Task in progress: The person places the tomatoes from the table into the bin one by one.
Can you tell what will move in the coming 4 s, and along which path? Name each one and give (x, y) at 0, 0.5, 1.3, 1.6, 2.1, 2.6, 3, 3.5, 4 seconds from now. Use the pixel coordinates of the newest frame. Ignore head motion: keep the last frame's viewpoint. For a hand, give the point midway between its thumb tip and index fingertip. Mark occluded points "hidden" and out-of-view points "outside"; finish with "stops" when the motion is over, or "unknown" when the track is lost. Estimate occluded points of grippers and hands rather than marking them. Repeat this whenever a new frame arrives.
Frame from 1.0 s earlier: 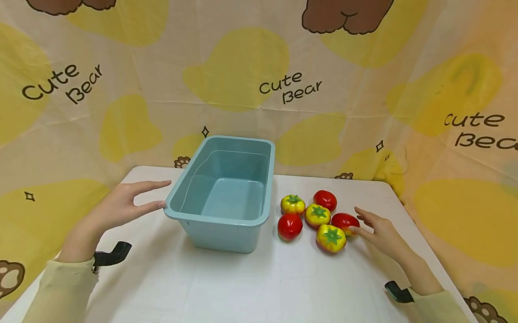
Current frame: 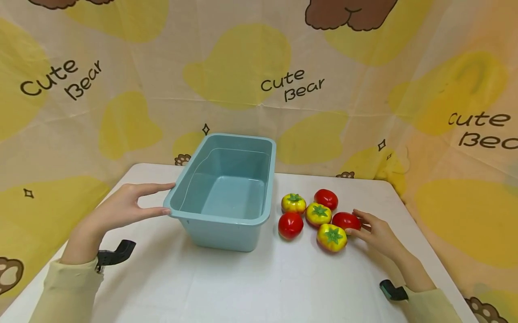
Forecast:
red tomato: (346, 223) (345, 223) (346, 224) (346, 224) (351, 223) (354, 219) (355, 214) (350, 208) (345, 203)
right hand: (347, 221) (344, 223) (345, 223) (345, 223) (350, 222) (353, 218) (353, 213) (348, 207) (342, 202)

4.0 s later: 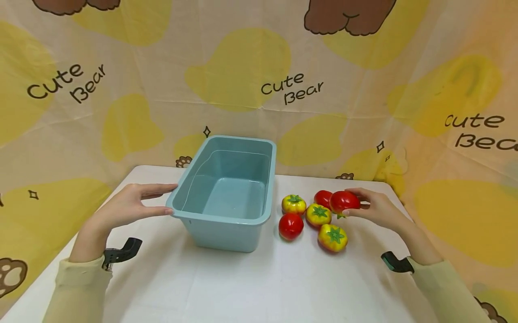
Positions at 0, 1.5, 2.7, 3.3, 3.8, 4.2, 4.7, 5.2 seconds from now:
red tomato: (345, 203) (318, 179) (288, 160) (271, 158) (257, 156) (245, 167) hidden hidden
right hand: (342, 202) (316, 180) (285, 161) (268, 157) (255, 155) (245, 153) (252, 155) (276, 162)

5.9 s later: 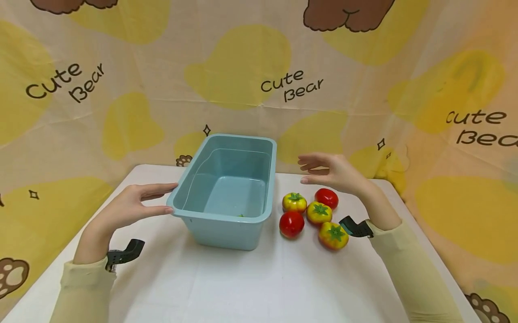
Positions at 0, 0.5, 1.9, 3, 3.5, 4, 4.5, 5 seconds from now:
right hand: (297, 172) (309, 181) (330, 208) (334, 226) (332, 231) (329, 235) stops

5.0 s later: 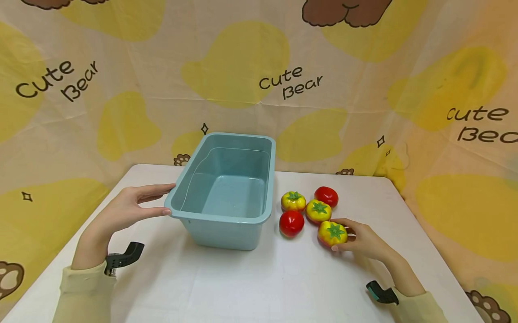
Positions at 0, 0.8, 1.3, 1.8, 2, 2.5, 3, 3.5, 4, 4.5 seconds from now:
yellow-red tomato with green top: (333, 235) (332, 235) (333, 234) (332, 229) (331, 226) (331, 218) (330, 212) (326, 207) (322, 201) (318, 196)
right hand: (329, 235) (329, 235) (329, 234) (329, 230) (329, 226) (328, 219) (326, 213) (323, 207) (318, 201) (315, 196)

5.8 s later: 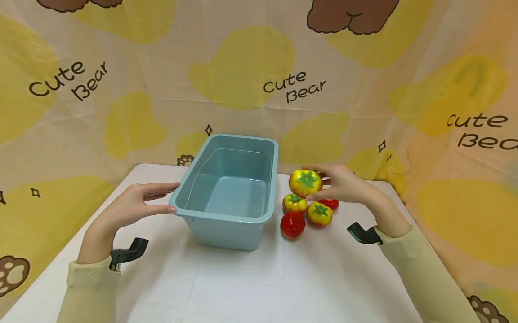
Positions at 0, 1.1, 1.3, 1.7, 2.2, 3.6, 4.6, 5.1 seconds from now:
yellow-red tomato with green top: (305, 183) (284, 172) (279, 170) (271, 167) (260, 162) (257, 185) stops
right hand: (302, 184) (280, 174) (275, 172) (268, 169) (257, 164) (240, 155) (271, 162) (290, 166)

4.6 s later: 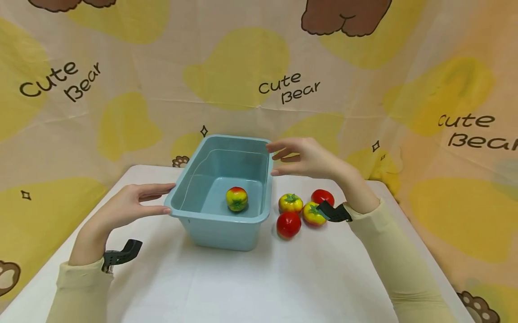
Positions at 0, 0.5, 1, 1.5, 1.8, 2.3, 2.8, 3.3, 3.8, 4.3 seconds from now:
right hand: (267, 163) (285, 166) (299, 175) (308, 189) (310, 197) (305, 209) (299, 218) (292, 222) (285, 227) (282, 226)

